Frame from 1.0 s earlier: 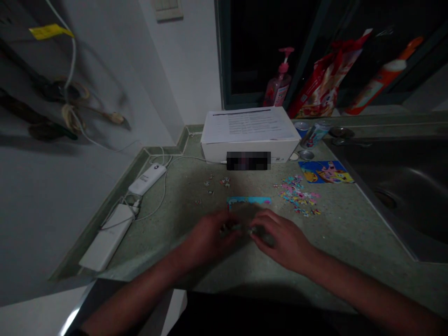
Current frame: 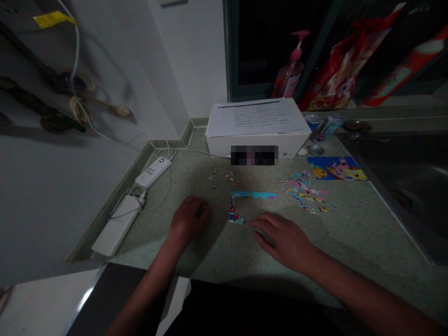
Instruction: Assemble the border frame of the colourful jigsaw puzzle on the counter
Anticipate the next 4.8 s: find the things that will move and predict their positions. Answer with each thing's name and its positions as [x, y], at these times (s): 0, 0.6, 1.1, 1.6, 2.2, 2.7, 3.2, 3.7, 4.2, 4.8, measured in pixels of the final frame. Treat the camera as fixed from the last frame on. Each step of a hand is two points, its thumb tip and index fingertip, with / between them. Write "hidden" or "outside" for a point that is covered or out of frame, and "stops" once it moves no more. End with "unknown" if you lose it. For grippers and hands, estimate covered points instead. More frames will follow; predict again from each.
left hand: [206, 207]/[207, 205] [214, 211]/[216, 208] [195, 203]/[197, 198] [201, 195]/[203, 197] [213, 184]/[214, 186] [205, 179]/[208, 176] [209, 184]/[212, 183] [211, 188]/[213, 187] [217, 209]/[219, 208] [216, 210]/[220, 207]
right hand: [257, 232]/[249, 228] [255, 238]/[249, 237] [255, 235]/[248, 234] [253, 232]/[248, 232] [262, 228]/[256, 226] [273, 227]/[265, 223] stops

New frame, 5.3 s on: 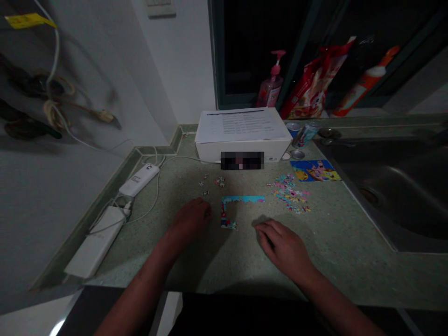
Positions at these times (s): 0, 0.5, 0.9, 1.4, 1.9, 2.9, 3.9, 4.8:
left hand: [207, 214]/[208, 215] [207, 213]/[209, 214] [208, 213]/[208, 215] [200, 198]/[202, 199] [201, 182]/[205, 179] [201, 186]/[206, 183] [196, 186]/[205, 181] [205, 189]/[206, 188]
right hand: [261, 233]/[253, 230] [266, 228]/[259, 225] [267, 228]/[260, 224] [265, 228]/[258, 224] [266, 227]/[257, 224] [290, 186]/[284, 182] [286, 192]/[280, 187] [282, 193]/[276, 189]

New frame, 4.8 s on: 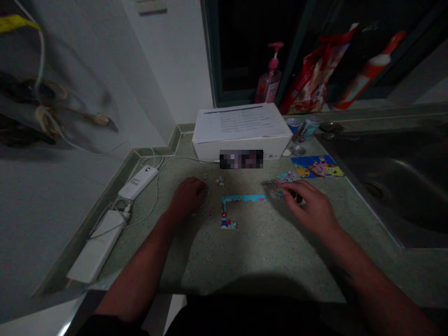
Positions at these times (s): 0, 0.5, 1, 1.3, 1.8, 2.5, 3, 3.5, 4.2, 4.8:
left hand: [205, 189]/[207, 187] [202, 188]/[205, 186] [199, 188]/[203, 183] [196, 186]/[200, 181] [200, 186]/[204, 179] [204, 186]/[208, 180] [205, 185]/[209, 179] [205, 186]/[209, 183] [208, 188]/[212, 181] [190, 184]/[195, 179]

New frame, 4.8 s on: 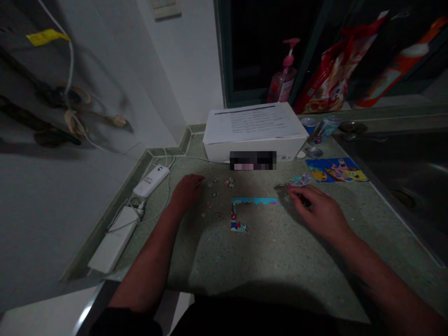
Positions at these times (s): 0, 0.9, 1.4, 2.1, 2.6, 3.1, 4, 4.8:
left hand: [199, 184]/[203, 179] [207, 206]/[205, 207] [198, 215]/[204, 210] [199, 215]/[204, 213] [199, 206]/[201, 206] [206, 206]/[206, 205] stops

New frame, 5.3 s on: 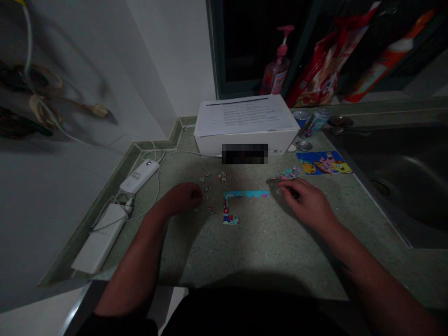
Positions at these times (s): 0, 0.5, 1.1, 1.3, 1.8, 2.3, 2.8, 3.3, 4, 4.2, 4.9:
left hand: [198, 199]/[199, 200] [199, 199]/[200, 199] [195, 194]/[198, 195] [196, 194]/[198, 195] [199, 183]/[200, 182] [200, 181]/[204, 174] [206, 176]/[206, 175] [205, 178]/[207, 176] [205, 179]/[207, 177] [211, 177]/[212, 174] [215, 179]/[215, 179]

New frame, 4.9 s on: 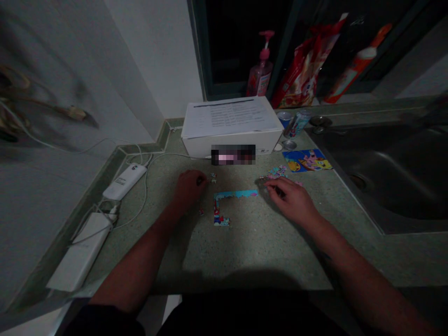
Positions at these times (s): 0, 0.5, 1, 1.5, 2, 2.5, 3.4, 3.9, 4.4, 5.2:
small pink and white jigsaw piece: [208, 179] [236, 199] [240, 203] [261, 192] [257, 198] stops
left hand: [205, 180]/[205, 180] [233, 199]/[231, 198] [238, 204]/[234, 206] [238, 218]/[240, 202] [241, 222]/[241, 204] stops
right hand: [269, 189]/[262, 187] [244, 209]/[241, 199] [244, 208]/[241, 203] [265, 196]/[262, 192] [261, 200]/[258, 198] [261, 201]/[258, 195] [260, 200]/[259, 198] [259, 200]/[258, 197] [259, 201]/[254, 199] [258, 201]/[254, 198]

